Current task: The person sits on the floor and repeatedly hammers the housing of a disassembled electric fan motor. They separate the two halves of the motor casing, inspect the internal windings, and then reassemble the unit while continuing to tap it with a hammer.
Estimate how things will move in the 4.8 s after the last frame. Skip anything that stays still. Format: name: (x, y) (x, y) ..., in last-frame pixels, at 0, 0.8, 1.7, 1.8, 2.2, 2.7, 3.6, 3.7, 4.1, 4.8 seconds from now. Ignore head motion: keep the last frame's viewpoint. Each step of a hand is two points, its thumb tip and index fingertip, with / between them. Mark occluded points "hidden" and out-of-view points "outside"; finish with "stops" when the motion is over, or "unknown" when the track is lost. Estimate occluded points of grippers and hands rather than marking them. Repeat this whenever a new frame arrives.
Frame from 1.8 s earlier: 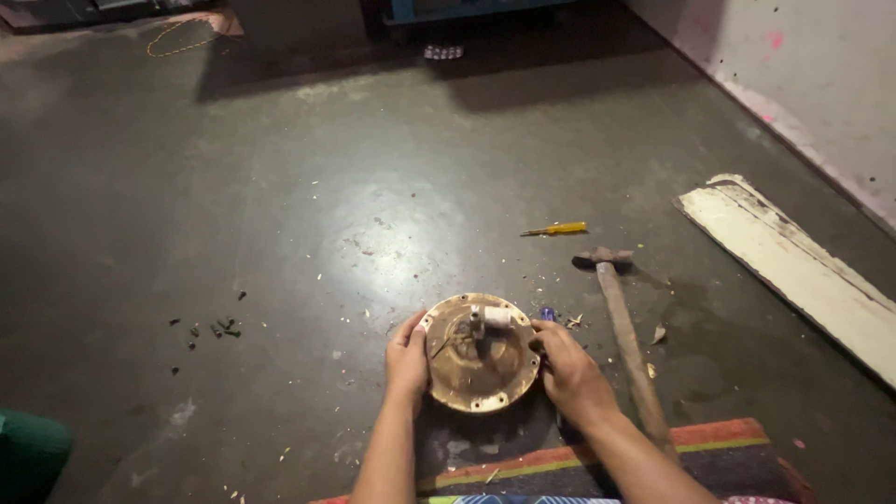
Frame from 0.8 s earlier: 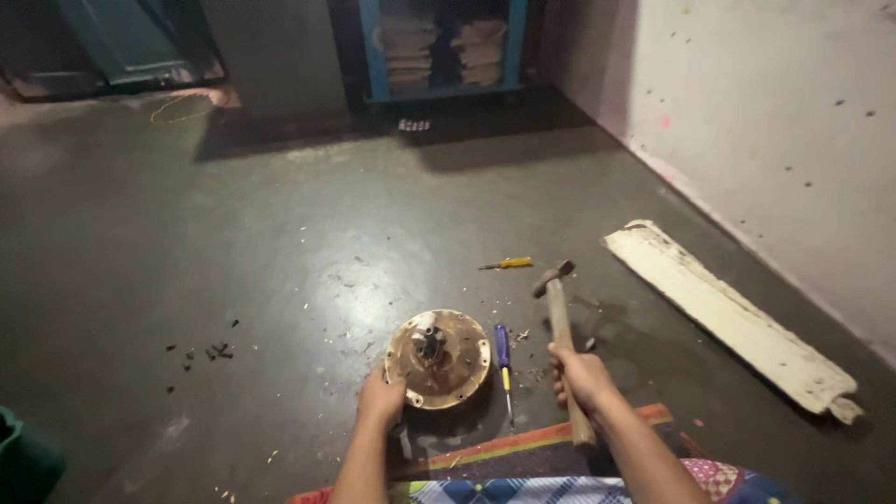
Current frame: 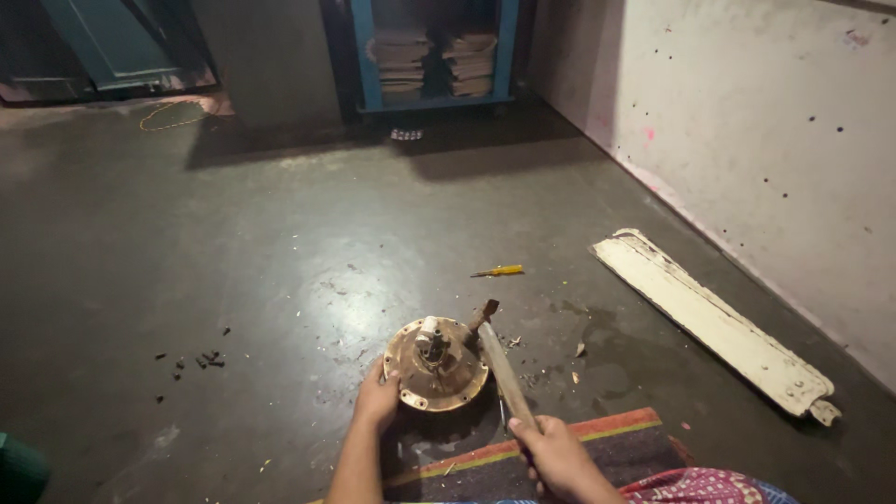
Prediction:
wooden-handled hammer: (511, 392) (508, 396) (526, 389) (533, 384) (553, 384) (541, 388) stops
left hand: (396, 371)/(386, 354) (397, 376)/(385, 350) (403, 379)/(387, 355) (402, 378)/(388, 355) (395, 364)/(377, 356) (389, 367)/(384, 361) (384, 355)/(387, 369) stops
right hand: (515, 421)/(527, 444) (510, 427)/(517, 447) (526, 412)/(529, 434) (530, 407)/(537, 429) (545, 400)/(570, 390) (474, 378)/(487, 355) (473, 384)/(488, 354) (471, 385)/(487, 356) (472, 380)/(481, 354) (473, 377)/(481, 351)

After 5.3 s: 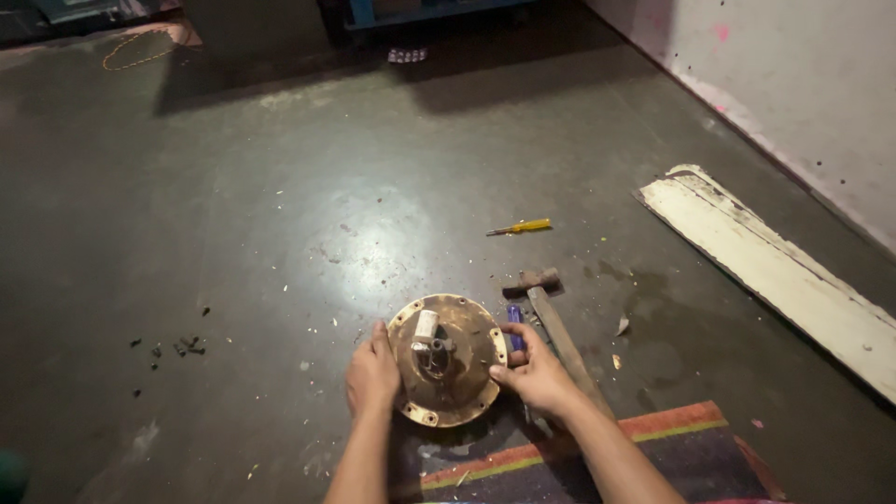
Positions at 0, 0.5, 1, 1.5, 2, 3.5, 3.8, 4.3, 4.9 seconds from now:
left hand: (380, 325)/(386, 352) (380, 327)/(379, 354) (376, 336)/(383, 347) (377, 338)/(383, 348) (377, 336)/(382, 351) (376, 331)/(381, 342) (375, 328)/(381, 341) (377, 329)/(383, 343) (367, 319)/(374, 333)
right hand: (495, 371)/(506, 331) (493, 372)/(501, 337) (494, 371)/(499, 345) (497, 348)/(497, 351) (500, 348)/(504, 354) (508, 354)/(501, 352) (507, 359)/(501, 351) (509, 351)/(503, 354) (505, 347)/(500, 341)

